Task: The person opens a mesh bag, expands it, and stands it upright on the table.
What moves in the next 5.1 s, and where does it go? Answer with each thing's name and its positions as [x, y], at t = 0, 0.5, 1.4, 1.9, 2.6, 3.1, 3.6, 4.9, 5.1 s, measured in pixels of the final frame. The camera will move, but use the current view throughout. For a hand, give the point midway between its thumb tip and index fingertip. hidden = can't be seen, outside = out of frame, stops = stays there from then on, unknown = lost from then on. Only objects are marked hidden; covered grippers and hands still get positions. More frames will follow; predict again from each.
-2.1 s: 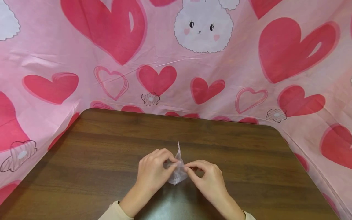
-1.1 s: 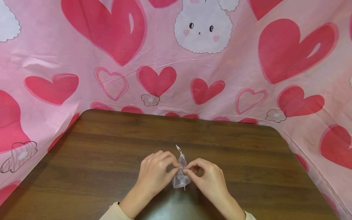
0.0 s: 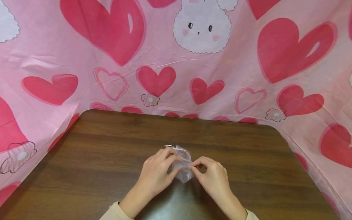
sheer white mesh drawstring bag: [183, 165] [183, 171] [180, 166] [182, 166] [182, 174] [178, 168] [181, 171] [184, 173] [182, 176]
left hand: [180, 167] [180, 169] [174, 161] [176, 165] [180, 170] [174, 162] [185, 171] [183, 169] [180, 167]

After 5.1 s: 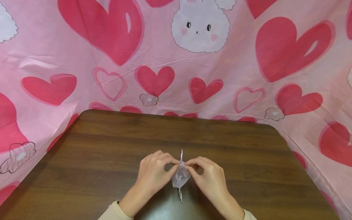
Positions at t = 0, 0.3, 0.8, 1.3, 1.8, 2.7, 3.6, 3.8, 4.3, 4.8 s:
sheer white mesh drawstring bag: [181, 175] [178, 172] [180, 167] [183, 167] [179, 171] [180, 160] [182, 162] stops
left hand: [179, 166] [176, 165] [173, 161] [177, 162] [174, 161] [173, 154] [171, 151] [174, 155] [176, 155] [179, 154]
right hand: [186, 169] [181, 172] [190, 167] [191, 165] [188, 164] [191, 163] [191, 159] [189, 160] [188, 160] [187, 156]

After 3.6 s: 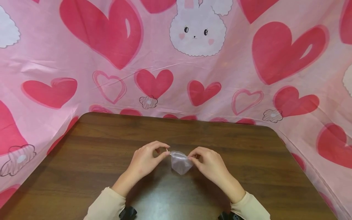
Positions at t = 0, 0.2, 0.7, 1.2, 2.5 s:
left hand: [169, 152] [173, 156] [175, 157] [178, 155] [175, 162]

